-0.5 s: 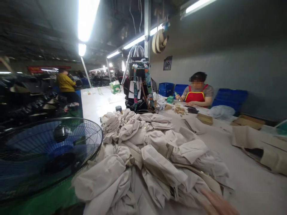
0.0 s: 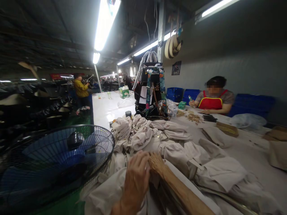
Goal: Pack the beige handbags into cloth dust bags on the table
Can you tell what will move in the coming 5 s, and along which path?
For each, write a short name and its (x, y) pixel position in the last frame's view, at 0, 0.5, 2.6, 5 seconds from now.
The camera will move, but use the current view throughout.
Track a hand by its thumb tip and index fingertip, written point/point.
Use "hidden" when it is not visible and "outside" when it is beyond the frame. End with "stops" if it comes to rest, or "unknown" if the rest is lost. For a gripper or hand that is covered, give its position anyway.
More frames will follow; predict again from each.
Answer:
left hand: (146, 169)/(150, 158) (151, 159)/(153, 146) unknown
right hand: (146, 167)/(146, 154) (157, 175)/(155, 164) unknown

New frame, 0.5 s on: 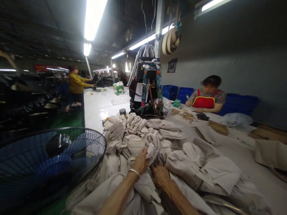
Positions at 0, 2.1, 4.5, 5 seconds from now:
bunch of beige cloth pouches: hidden hidden (155, 142) (146, 147)

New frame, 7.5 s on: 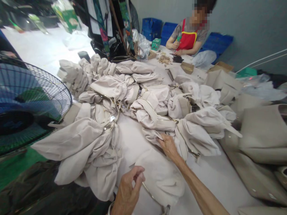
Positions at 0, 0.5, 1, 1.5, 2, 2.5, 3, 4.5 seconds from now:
beige zippered cloth pouch: (155, 137) (163, 140) (162, 179) (170, 181) (170, 183) (173, 182) (173, 182) hidden
beige zippered cloth pouch: hidden hidden (178, 147) (178, 147) (181, 146) (187, 159) (198, 169) (170, 177)
left hand: (143, 175)/(143, 172) (130, 139)/(141, 139) (138, 166)/(136, 162) (161, 176)/(167, 163) (161, 176)/(164, 161) (163, 154)/(164, 153) (174, 153)/(176, 155) (163, 177)/(163, 162)
right hand: (157, 138)/(158, 141) (179, 141)/(171, 139) (180, 187)/(179, 195) (174, 184)/(168, 173) (186, 155)/(185, 161) (199, 170)/(191, 163) (219, 183)/(207, 177) (184, 196)/(176, 196)

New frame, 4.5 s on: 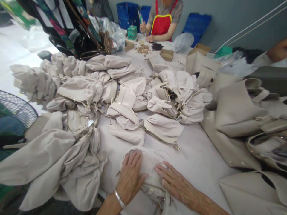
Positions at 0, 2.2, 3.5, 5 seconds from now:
beige zippered cloth pouch: (164, 127) (145, 162) hidden hidden
beige zippered cloth pouch: (124, 116) (124, 116) (158, 144) (135, 166)
left hand: (144, 171)/(144, 157) (148, 177)/(144, 149) (141, 141)/(155, 140) unknown
right hand: (166, 184)/(158, 186) (155, 163)/(150, 156) (141, 82)/(127, 100) (141, 150)/(147, 157)

